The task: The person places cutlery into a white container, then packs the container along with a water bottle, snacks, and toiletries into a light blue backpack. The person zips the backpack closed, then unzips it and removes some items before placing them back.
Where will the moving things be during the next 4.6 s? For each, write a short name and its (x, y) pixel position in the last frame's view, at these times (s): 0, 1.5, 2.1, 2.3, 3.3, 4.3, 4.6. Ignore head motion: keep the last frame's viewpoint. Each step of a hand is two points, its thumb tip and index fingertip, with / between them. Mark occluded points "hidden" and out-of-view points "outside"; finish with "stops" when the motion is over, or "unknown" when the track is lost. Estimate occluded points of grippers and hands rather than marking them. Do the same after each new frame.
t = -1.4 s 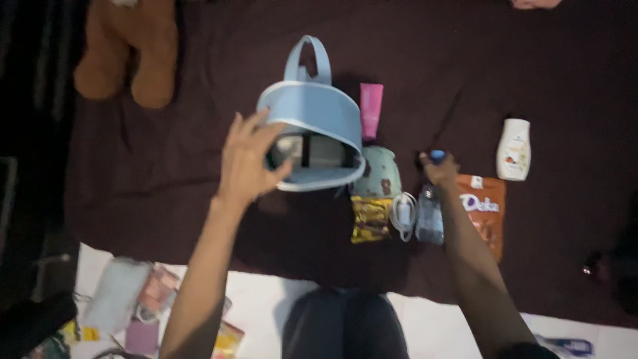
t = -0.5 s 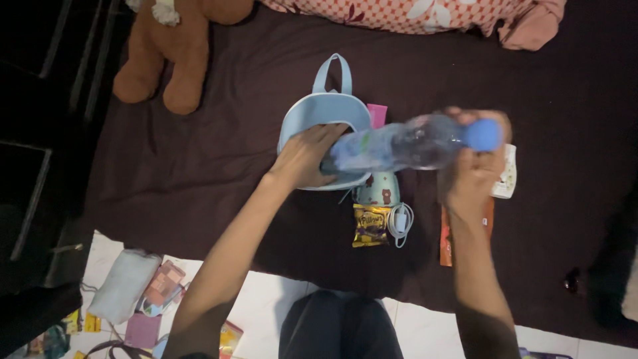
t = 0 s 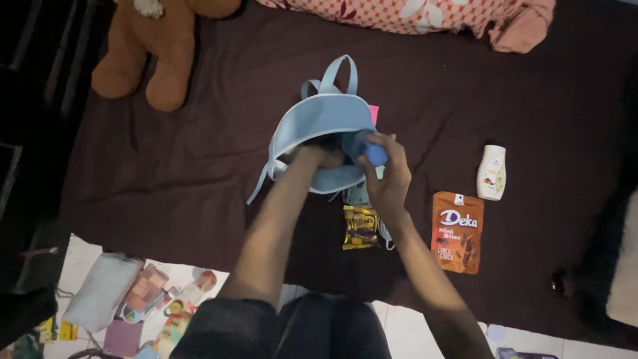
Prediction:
light blue backpack: (323, 142) (321, 135) (316, 138) (314, 138) (314, 132) (313, 136) (314, 138)
green bear-print pouch: (359, 192) (366, 186) (425, 154) (412, 115) (323, 136) stops
gold snack packet: (361, 227) (361, 227) (361, 227) (361, 227) (361, 227) (319, 157) (294, 159)
left hand: (348, 160)/(349, 148) (309, 151)/(306, 153) (293, 190)/(299, 178) (292, 196)/(297, 182) (298, 172)/(299, 160) (289, 185)/(303, 175) (287, 180)/(296, 167)
right hand: (362, 157)/(378, 138) (375, 172)/(391, 168) (436, 164)/(435, 155) (435, 135)/(438, 124) (410, 149)/(409, 151) (328, 152)/(322, 133) (303, 152)/(297, 147)

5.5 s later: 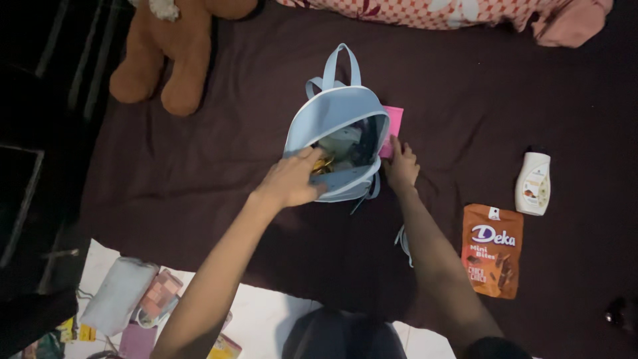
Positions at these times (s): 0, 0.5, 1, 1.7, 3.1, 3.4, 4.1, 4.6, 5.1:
pink tube: (392, 130) (426, 133) (373, 158) hidden (372, 158) stops
white charger with coiled cable: (404, 243) (404, 243) (404, 243) (404, 243) (406, 143) (340, 161) (353, 169) (351, 163) (351, 163)
orange Deka snack bag: (491, 250) (491, 250) (491, 250) (491, 250) (491, 250) (491, 250) (491, 250) (491, 250) (476, 241)
left hand: (321, 189)/(320, 151) (327, 187)/(339, 153) (333, 190)/(337, 138) (334, 191)/(337, 140) (332, 193)/(342, 172) (330, 191)/(334, 175) (325, 186)/(329, 178) (320, 183)/(332, 172) (317, 179)/(315, 139)
right hand: (381, 160)/(393, 135) (436, 139)/(441, 134) (382, 160)/(373, 143) (360, 165)/(359, 162) (397, 159)/(409, 130) (343, 172)/(336, 146) (365, 171)/(358, 164) (453, 160)/(430, 154) (480, 237)/(484, 231)

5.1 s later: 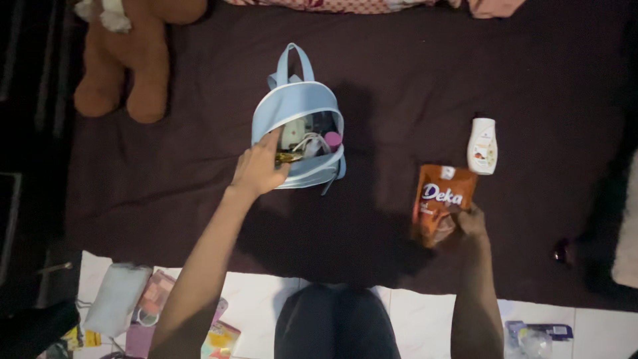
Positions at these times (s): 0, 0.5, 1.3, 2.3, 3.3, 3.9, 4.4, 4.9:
light blue backpack: (298, 135) (299, 139) (293, 135) (293, 133) (293, 132) (295, 132) (290, 124) (291, 121)
orange Deka snack bag: (442, 204) (325, 107) (294, 127) (256, 129) (266, 131) (280, 131) (281, 112) (281, 112)
left hand: (284, 166)/(278, 128) (287, 165)/(273, 128) (266, 142)/(263, 133) (250, 125)/(251, 107) (264, 114)/(262, 105) (270, 127)/(271, 119) (272, 138)/(280, 126) (292, 158)/(299, 146)
right hand: (446, 201)/(450, 195) (350, 113)/(350, 101) (315, 132)/(313, 117) (271, 133)/(280, 116) (279, 114)/(285, 111) (288, 142)/(297, 110) (457, 127)/(458, 128) (462, 158)/(502, 144)

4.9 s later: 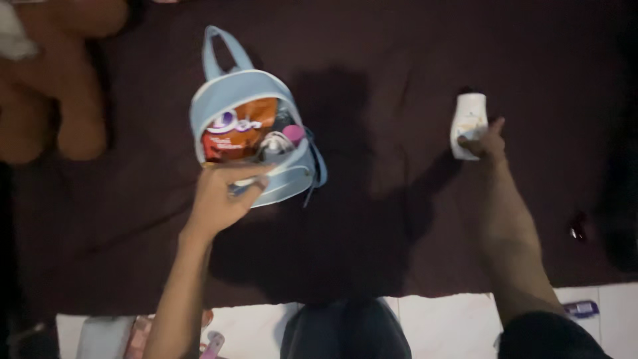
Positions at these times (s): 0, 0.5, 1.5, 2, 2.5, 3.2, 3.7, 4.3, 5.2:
light blue backpack: (253, 138) (251, 142) (256, 148) (255, 145) (261, 139) (265, 139) (299, 148) (356, 162) (341, 136)
white lotion bottle: (470, 126) (334, 86) (257, 147) (246, 136) hidden hidden hidden hidden (322, 110)
left hand: (262, 180)/(268, 164) (262, 208)/(272, 185) (250, 184)/(259, 170) (250, 168)/(251, 162) (259, 156)/(262, 148) (257, 162)/(259, 153) (286, 161)/(295, 148) (380, 195)/(380, 173) (385, 115)/(381, 116)
right hand: (453, 137)/(494, 116) (339, 113)/(338, 97) (276, 147)/(268, 129) (276, 143)/(263, 116) (271, 144)/(266, 130) (319, 139)/(315, 139) (360, 128)/(360, 129) (408, 187)/(401, 187) (383, 135)/(389, 121)

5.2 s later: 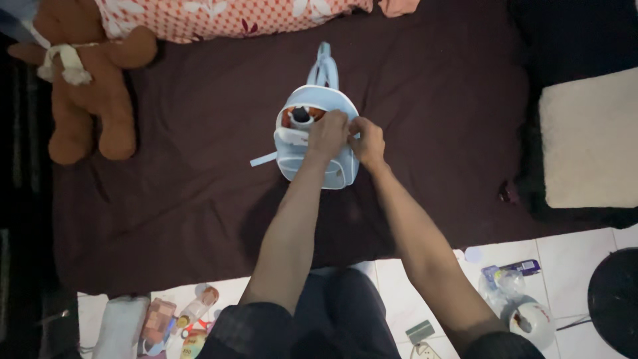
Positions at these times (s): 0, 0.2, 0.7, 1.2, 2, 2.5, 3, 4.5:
light blue backpack: (317, 138) (322, 135) (327, 138) (332, 141) (333, 156) (334, 139) (318, 148) (318, 146)
left hand: (348, 120)/(346, 121) (323, 106)/(320, 111) (327, 110)/(323, 116) (336, 111)/(330, 116) (297, 157)/(298, 164) (299, 134)/(296, 128) (276, 136)/(274, 138) (261, 147)/(289, 145)
right hand: (348, 135)/(351, 125) (348, 125)/(356, 123) (332, 126)/(332, 110) (342, 126)/(344, 116) (353, 148)/(356, 139) (363, 127)/(368, 127) (365, 115)/(357, 121) (280, 149)/(289, 151)

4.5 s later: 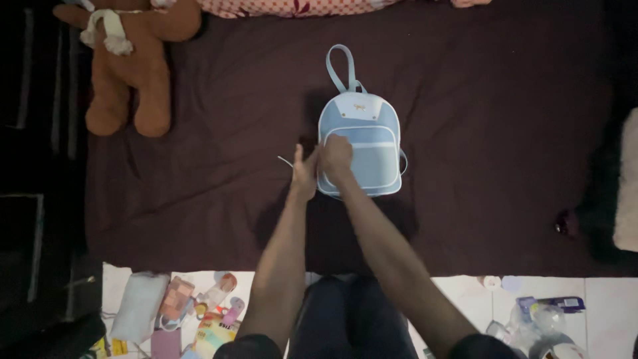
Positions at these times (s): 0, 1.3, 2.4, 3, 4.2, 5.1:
light blue backpack: (360, 145) (361, 157) (363, 140) (367, 135) (367, 121) (367, 121)
left hand: (300, 139)/(329, 140) (311, 140)/(312, 142) (343, 134)/(317, 122) (352, 120)/(324, 112) (225, 121)/(274, 95) (238, 126)/(294, 95)
right hand: (319, 143)/(327, 147) (406, 168)/(398, 152) (396, 138)/(398, 122) (397, 126)/(398, 121) (506, 108)/(482, 97) (502, 118)/(447, 96)

